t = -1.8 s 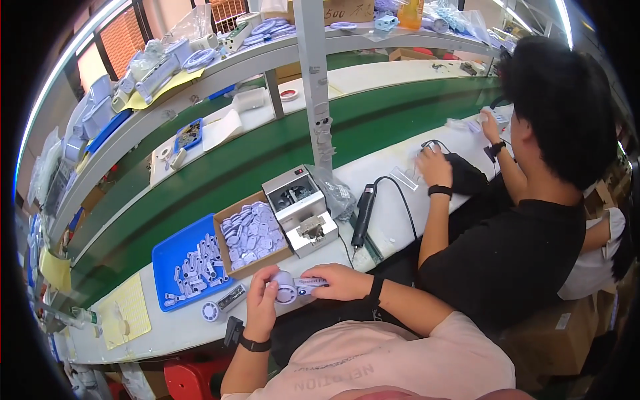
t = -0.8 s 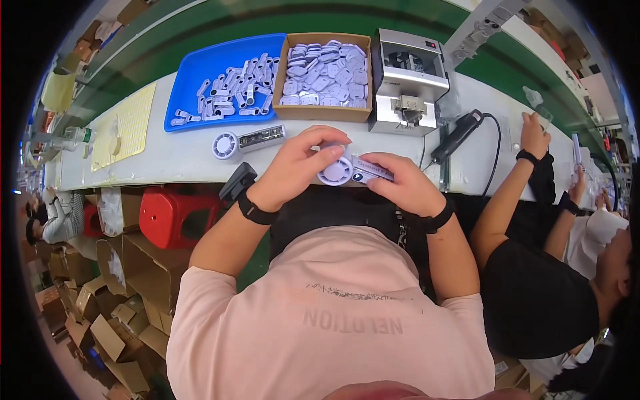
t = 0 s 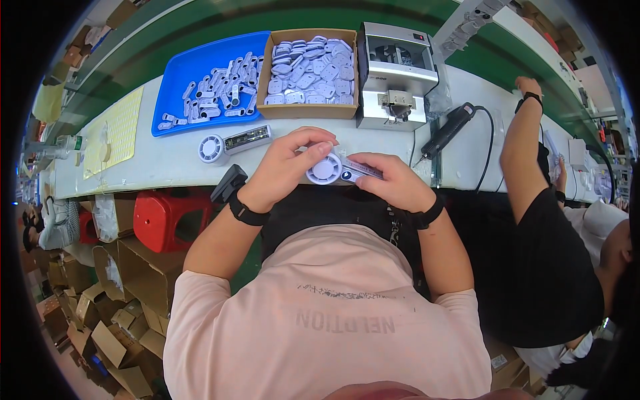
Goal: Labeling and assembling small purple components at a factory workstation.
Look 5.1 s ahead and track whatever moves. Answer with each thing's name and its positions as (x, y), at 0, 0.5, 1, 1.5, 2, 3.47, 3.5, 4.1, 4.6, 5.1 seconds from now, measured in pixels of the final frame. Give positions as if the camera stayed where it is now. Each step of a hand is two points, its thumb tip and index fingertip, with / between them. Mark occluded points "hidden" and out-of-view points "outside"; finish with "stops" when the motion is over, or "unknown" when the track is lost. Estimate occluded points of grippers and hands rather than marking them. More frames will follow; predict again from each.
purple handheld fan: (342, 168) (339, 166) (341, 167) (343, 167) (340, 167) (341, 167) (341, 167) (339, 165) (298, 122) (283, 47)
right hand: (363, 183)/(351, 162) (360, 182)/(348, 162) (359, 182)/(348, 162) (361, 183)/(350, 162) (359, 182)/(348, 163) (360, 181)/(349, 162) (361, 181)/(349, 162) (358, 178)/(347, 160) (328, 144)/(314, 109) (299, 63)/(297, 44)

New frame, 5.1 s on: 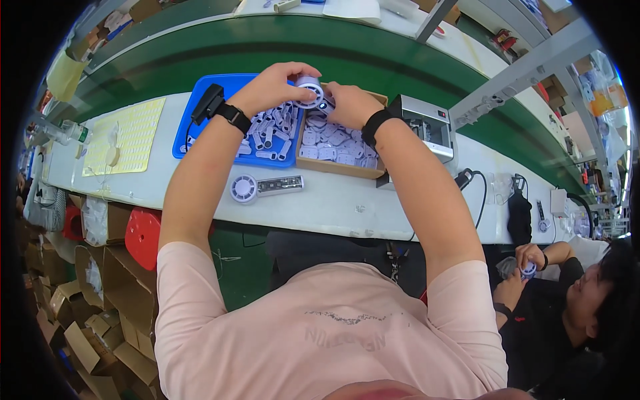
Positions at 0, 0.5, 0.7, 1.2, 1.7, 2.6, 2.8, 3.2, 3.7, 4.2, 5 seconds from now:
purple handheld fan: (319, 98) (330, 99) (328, 100) (329, 99) (330, 98) (331, 103) (331, 103) (331, 103) (330, 98) (374, 107) (356, 107)
left hand: (314, 97)/(320, 78) (329, 98)/(334, 79) (325, 97)/(329, 78) (329, 95)/(329, 79) (329, 94)/(328, 75) (271, 142)/(283, 122) (295, 215)/(317, 212) (242, 138)/(253, 121) (328, 100)/(327, 72) (372, 113)/(401, 87) (355, 229)/(365, 209)
right hand: (330, 117)/(330, 96) (349, 121)/(346, 108) (347, 114)/(345, 107) (337, 121)/(344, 103) (338, 121)/(346, 102) (327, 169)/(327, 148) (326, 216)/(320, 198) (274, 185)/(270, 165) (362, 215)/(361, 202) (360, 228)/(360, 217) (363, 216)/(358, 199)

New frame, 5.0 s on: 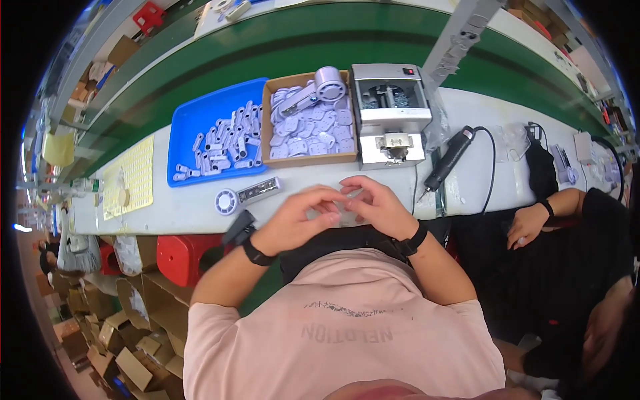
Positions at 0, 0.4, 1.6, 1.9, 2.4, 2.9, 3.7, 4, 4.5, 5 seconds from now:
purple handheld fan: (247, 195) (247, 195) (352, 199) (348, 200) (350, 198) (349, 201) (335, 196) (335, 194) (340, 191) (337, 183)
purple fan handle cover: hidden hidden hidden (238, 142) (340, 213) (364, 201) (347, 197) (344, 196) (346, 194) (344, 188)
left hand: (337, 221)/(346, 198) (333, 247)/(338, 233) (303, 186)/(298, 169) (243, 151)/(237, 142) (326, 220)/(343, 203) (337, 212)/(346, 191) (335, 205)/(338, 191) (331, 202)/(335, 191) (332, 200)/(336, 192) (338, 195)/(340, 185)
right hand: (351, 203)/(344, 187) (361, 204)/(352, 193) (381, 211)/(382, 193) (377, 211)/(380, 195) (385, 228)/(389, 201) (375, 212)/(375, 203) (358, 211)/(366, 210) (353, 210)/(362, 208) (353, 205)/(362, 203) (344, 191)/(351, 184)

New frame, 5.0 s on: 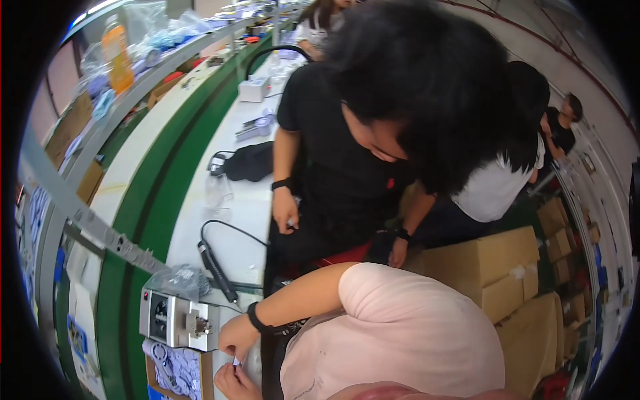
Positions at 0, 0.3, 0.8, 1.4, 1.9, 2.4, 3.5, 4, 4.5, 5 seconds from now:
purple handheld fan: (237, 361) (237, 363) (239, 359) (244, 368) (252, 359) (250, 360) (249, 355) (243, 364) (234, 364) outside
purple fan handle cover: (237, 360) (238, 361) (241, 363) (244, 366) (250, 356) (248, 357) (246, 353) (244, 358) (235, 357) outside
left hand: (240, 367)/(232, 364) (244, 367)/(233, 362) (248, 373)/(236, 367) (255, 371)/(238, 364) (259, 366)/(238, 357) (259, 367)/(238, 357) (255, 362)/(241, 356) (256, 379)/(222, 375) (246, 371)/(216, 370) outside
right hand: (241, 360)/(237, 353) (245, 362)/(238, 355) (240, 366)/(236, 361) (259, 364)/(251, 358) (263, 352)/(242, 350) (263, 353)/(241, 352) (260, 349)/(238, 347) (255, 353)/(234, 344) (250, 351)/(229, 344) (250, 346)/(235, 341)

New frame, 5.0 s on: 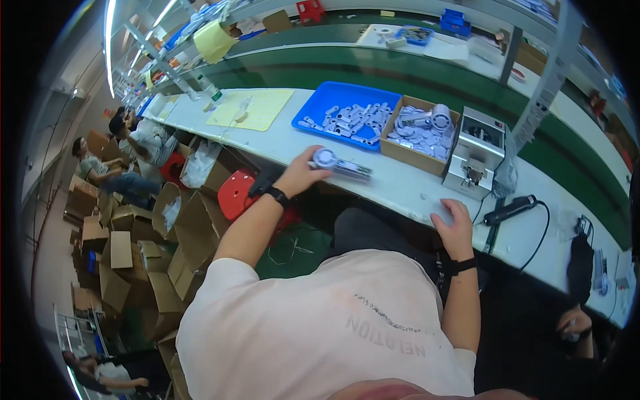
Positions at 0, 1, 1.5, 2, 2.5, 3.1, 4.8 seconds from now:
purple handheld fan: (339, 165) (277, 131) (282, 129) (279, 131) (283, 132) (279, 133) (292, 114)
purple fan handle cover: (347, 166) (281, 127) (285, 125) (283, 125) (286, 126) (282, 127) (296, 110)
left hand: (331, 174)/(326, 150) (286, 139)/(269, 141) (287, 139)/(267, 140) (288, 141)/(272, 142) (293, 142)/(273, 141) (288, 144)/(268, 144) (412, 232)/(422, 216)
right hand: (436, 217)/(444, 203) (437, 215)/(445, 204) (438, 218)/(446, 208) (444, 221)/(450, 210) (444, 207)/(444, 198) (443, 207)/(443, 202) (408, 210)/(423, 184)

